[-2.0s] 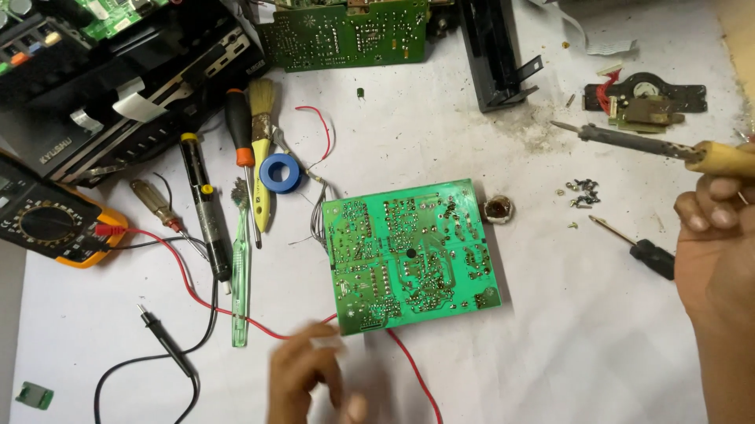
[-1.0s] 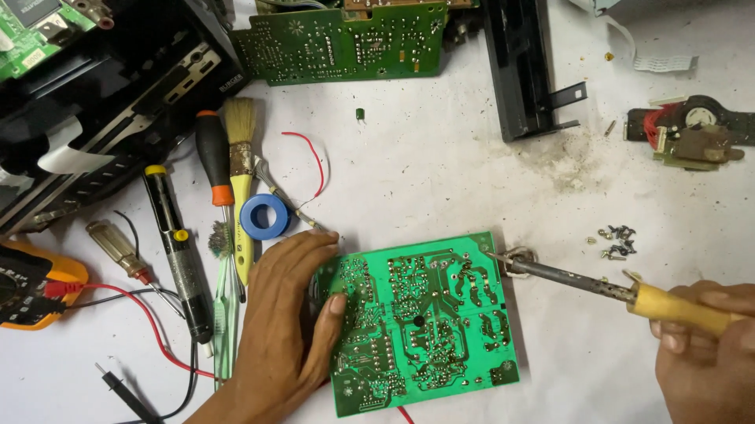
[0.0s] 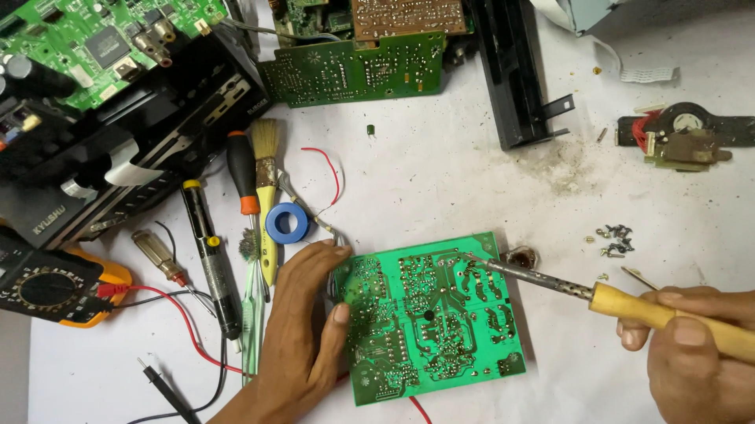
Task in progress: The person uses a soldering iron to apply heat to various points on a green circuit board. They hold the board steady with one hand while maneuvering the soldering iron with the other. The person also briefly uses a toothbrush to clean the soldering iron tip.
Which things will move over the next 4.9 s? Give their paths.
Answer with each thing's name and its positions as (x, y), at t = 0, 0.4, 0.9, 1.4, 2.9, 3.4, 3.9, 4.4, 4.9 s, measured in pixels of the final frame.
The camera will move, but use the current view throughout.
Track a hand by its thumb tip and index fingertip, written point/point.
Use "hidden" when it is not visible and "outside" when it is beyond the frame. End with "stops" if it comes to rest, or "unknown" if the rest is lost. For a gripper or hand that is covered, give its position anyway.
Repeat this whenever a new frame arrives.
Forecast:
left hand: (340, 309)/(341, 255) (334, 299)/(341, 253) stops
right hand: (689, 317)/(670, 310) (665, 299)/(655, 314) (677, 313)/(667, 294) (670, 299)/(663, 292) (673, 307)/(664, 303) (672, 307)/(655, 302) (664, 305)/(657, 323) (674, 299)/(670, 302) (687, 305)/(671, 329)

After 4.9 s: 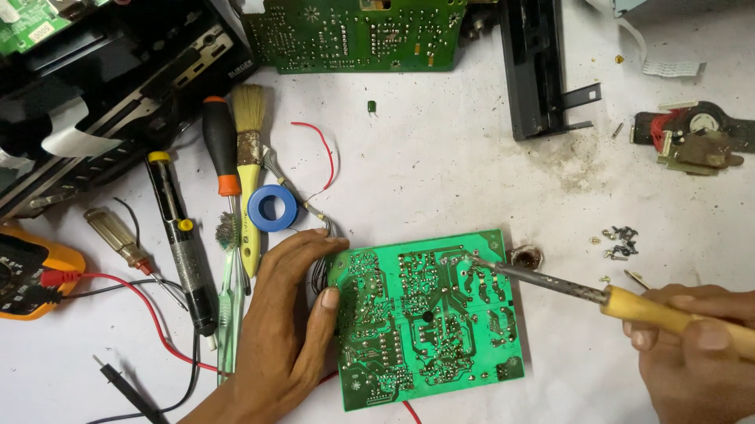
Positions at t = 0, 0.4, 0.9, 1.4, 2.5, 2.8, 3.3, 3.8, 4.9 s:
soldering iron with wooden handle: (616, 303) (630, 301) (624, 303) (623, 304) (668, 300) (688, 324) (665, 288) (654, 270) (651, 281)
translucent green toothbrush: (226, 303) (226, 303) (226, 303) (226, 303) (226, 303) (226, 303) (226, 303) (227, 306) (395, 257)
left hand: (327, 292)/(335, 243) (326, 292)/(335, 243) (327, 292)/(333, 244) (327, 292)/(333, 245) (326, 298)/(330, 248) (275, 291)/(282, 252) (150, 299)/(145, 280) (244, 318)/(215, 319) (367, 301)/(377, 252)
right hand: (689, 311)/(670, 334) (710, 303)/(696, 307) (705, 301)/(694, 320) (704, 305)/(692, 320) (737, 317)/(729, 319) outside unknown

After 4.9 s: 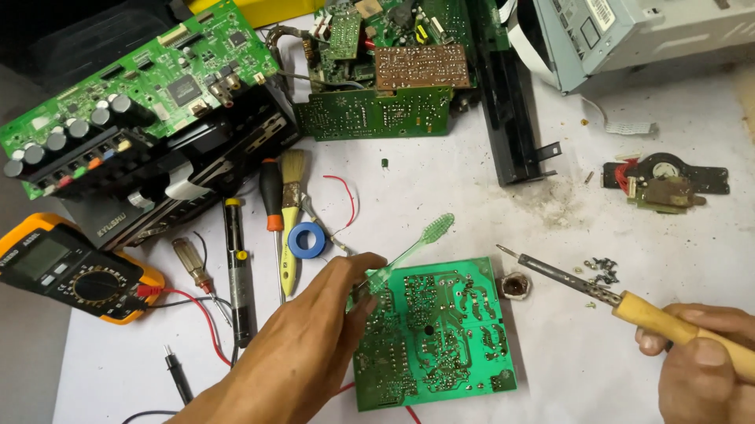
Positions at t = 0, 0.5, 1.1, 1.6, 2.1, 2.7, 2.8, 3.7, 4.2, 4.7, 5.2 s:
soldering iron with wooden handle: (629, 307) (644, 307) (649, 296) (652, 284) (643, 280) (594, 285) (592, 287) (642, 282) (627, 310) (619, 317) (611, 330)
translucent green toothbrush: (389, 269) (418, 273) (435, 262) (431, 237) (429, 242) (419, 242) (423, 246) (351, 243) (297, 283) (282, 288) (280, 299)
left hand: (371, 307)/(380, 271) (405, 301)/(424, 266) (416, 298)/(434, 258) (366, 307)/(428, 233) (397, 284)/(426, 233) (405, 275)/(418, 237) (411, 278)/(423, 241) (340, 272)/(347, 234) (290, 298)/(283, 279) (281, 302)/(265, 283) (387, 414)/(361, 337)
right hand: (710, 345)/(690, 319) (720, 351)/(706, 325) (729, 324)/(699, 314) (724, 295)/(704, 308) (710, 291)/(695, 304) (628, 317)/(640, 304) (624, 324)/(638, 309) (695, 313)/(696, 294) (688, 311)/(675, 316) (675, 315)/(670, 324) (657, 326)/(661, 341)

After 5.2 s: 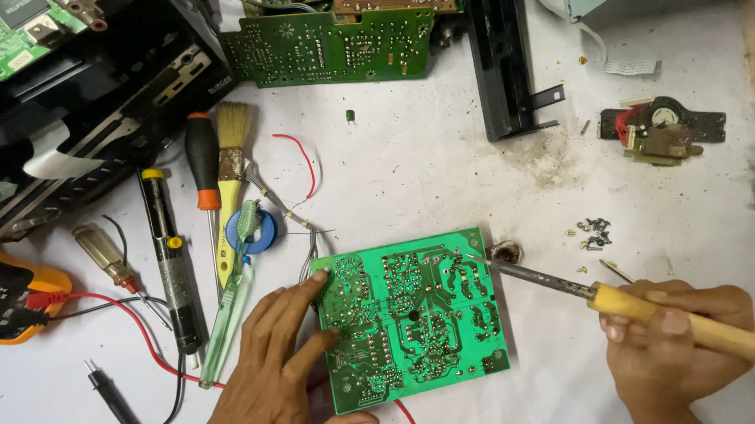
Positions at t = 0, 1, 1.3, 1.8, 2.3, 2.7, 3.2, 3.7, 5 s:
soldering iron with wooden handle: (605, 299) (594, 305) (594, 305) (594, 304) (604, 307) (594, 307) (590, 307) (589, 302) (586, 300)
left hand: (371, 421)/(335, 334) outside/(322, 327) stops
right hand: (657, 295)/(656, 308) (649, 308)/(643, 315) (648, 307)/(647, 320) (649, 307)/(648, 314) (664, 307)/(665, 309) (648, 306)/(646, 326) (642, 312)/(645, 312) (644, 307)/(650, 307) (644, 304)/(651, 304)

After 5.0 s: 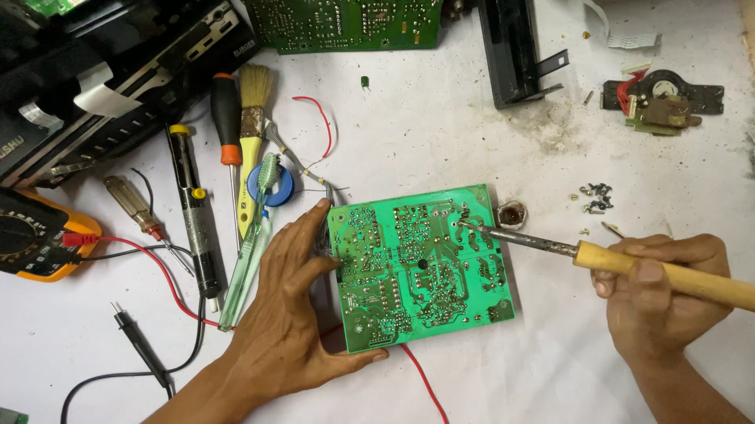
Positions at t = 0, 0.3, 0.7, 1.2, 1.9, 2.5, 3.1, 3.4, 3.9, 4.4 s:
soldering iron with wooden handle: (589, 256) (588, 255) (611, 249) (603, 253) (601, 254) (609, 252) (616, 245) (614, 245) (615, 247) (621, 250)
right hand: (644, 253)/(651, 257) (644, 252)/(651, 258) (669, 243)/(662, 259) (661, 244)/(656, 256) (657, 248)/(656, 257) (662, 253)/(667, 266) (673, 238)/(670, 248) (672, 235)/(670, 247) (671, 238)/(671, 247) (679, 242)/(671, 250)

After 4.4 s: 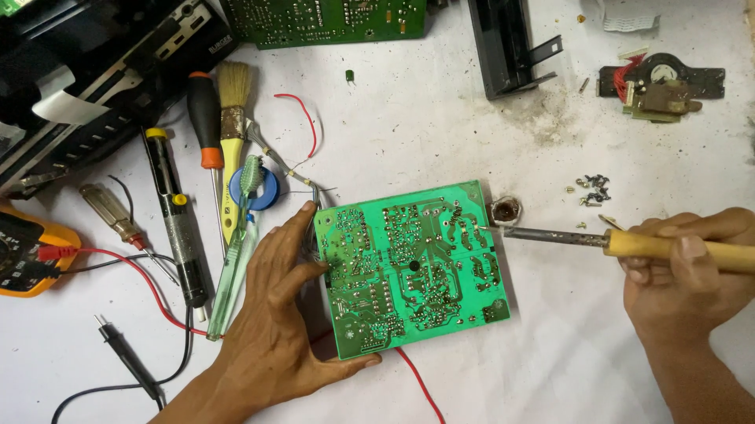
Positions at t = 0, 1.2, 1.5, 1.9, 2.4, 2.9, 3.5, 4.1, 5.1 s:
soldering iron with wooden handle: (619, 244) (623, 246) (622, 249) (619, 251) (620, 260) (630, 253) stops
right hand: (679, 235)/(671, 243) (680, 244)/(681, 249) (678, 240)/(674, 248) (676, 239)/(672, 249) (681, 259)/(669, 269) (696, 246)/(687, 257) (685, 248)/(673, 258) (688, 248)/(679, 259) (682, 246)/(673, 256)

